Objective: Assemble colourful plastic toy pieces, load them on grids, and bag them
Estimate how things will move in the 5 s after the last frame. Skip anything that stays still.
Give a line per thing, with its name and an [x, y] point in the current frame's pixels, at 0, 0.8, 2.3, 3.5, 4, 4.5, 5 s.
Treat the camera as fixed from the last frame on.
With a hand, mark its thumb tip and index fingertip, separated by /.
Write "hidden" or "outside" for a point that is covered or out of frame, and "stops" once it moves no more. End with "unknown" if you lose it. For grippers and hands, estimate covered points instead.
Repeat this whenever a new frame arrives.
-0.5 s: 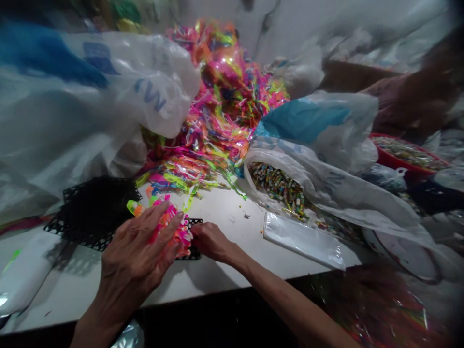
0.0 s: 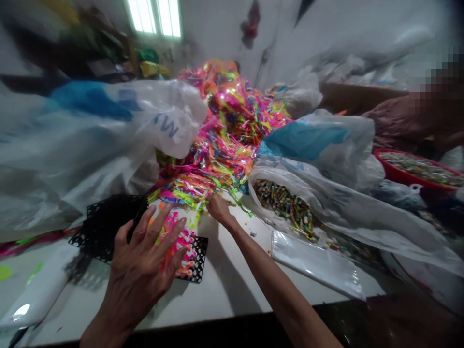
yellow toy glasses: hidden hidden [203, 217] [187, 236] [187, 236] [187, 236] hidden
yellow toy glasses: hidden hidden hidden [187, 199] [199, 201] [195, 216] [190, 231]
right hand: [210, 209]/[206, 207] [248, 224]/[247, 223] [223, 234]/[222, 236] [205, 228]/[200, 224] [210, 228]/[210, 226] unknown

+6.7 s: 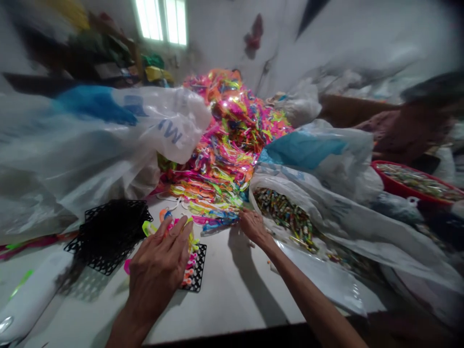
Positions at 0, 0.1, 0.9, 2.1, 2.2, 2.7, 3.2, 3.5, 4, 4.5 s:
blue toy glasses: [220, 224] [220, 224] [229, 238] [210, 241] [210, 242] [218, 227] [197, 232] stops
right hand: [242, 220]/[239, 221] [244, 222]/[241, 223] [229, 263]/[231, 262] [203, 279]/[206, 240] [202, 279]/[207, 239] [210, 245]/[207, 238] [207, 246]/[197, 229] [235, 221]/[228, 217] [223, 214]/[221, 213] [221, 212]/[216, 211]

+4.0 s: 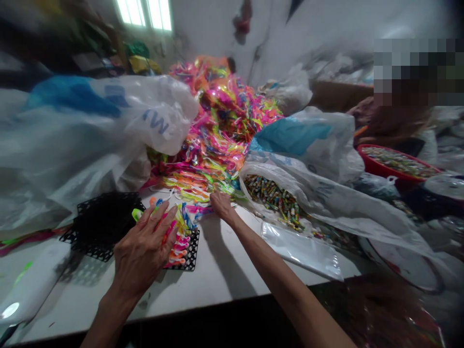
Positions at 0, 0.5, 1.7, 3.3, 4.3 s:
blue toy glasses: [204, 211] [204, 211] [205, 211] hidden [186, 229]
right hand: [215, 200]/[213, 200] [212, 199]/[208, 198] [217, 222]/[214, 219] unknown

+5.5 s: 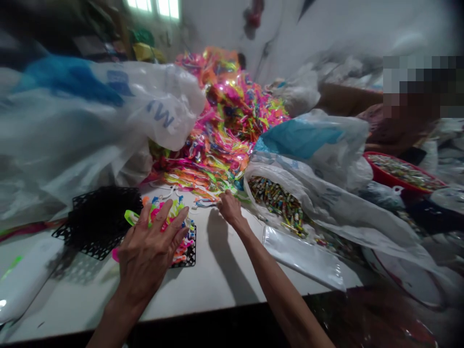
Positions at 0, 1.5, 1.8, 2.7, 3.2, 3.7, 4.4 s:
black grid loaded with colourful toy glasses: [178, 240] [178, 240] [178, 240] [178, 240] [178, 240] [184, 248] [226, 242]
light blue toy glasses: [208, 201] [220, 203] [220, 215] [195, 246] [188, 245] hidden hidden
left hand: [181, 231]/[188, 209] [182, 233]/[184, 211] [184, 235]/[186, 210] [183, 235]/[186, 211] [94, 235]/[112, 203] [160, 244]/[168, 224] [221, 251]/[213, 207]
right hand: [220, 206]/[218, 205] [233, 219]/[229, 220] [226, 237]/[227, 234] [199, 264]/[198, 236] [201, 277]/[204, 244] [188, 272]/[204, 225] [227, 261]/[239, 217]

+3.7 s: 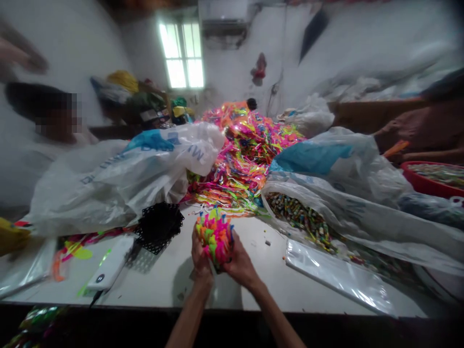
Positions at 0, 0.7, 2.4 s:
black grid loaded with colourful toy glasses: [215, 239] [244, 235] [240, 252]
clear plastic packaging bag: [335, 276] [335, 276] [325, 264]
left hand: [199, 232]/[203, 223] [242, 241]/[235, 212] outside
right hand: [218, 260]/[228, 225] [247, 251]/[255, 220] [358, 271]/[356, 282]

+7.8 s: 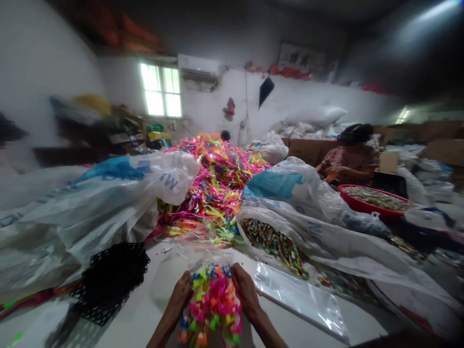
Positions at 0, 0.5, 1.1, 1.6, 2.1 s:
black grid loaded with colourful toy glasses: [213, 304] [213, 314] [213, 311] [213, 310] [208, 320]
clear plastic packaging bag: [210, 269] [210, 271] [212, 259] [213, 292] [208, 306]
right hand: [231, 273]/[231, 280] [235, 275]/[230, 275] [236, 239]/[240, 247] [234, 276]/[233, 281] [229, 272]/[228, 280]

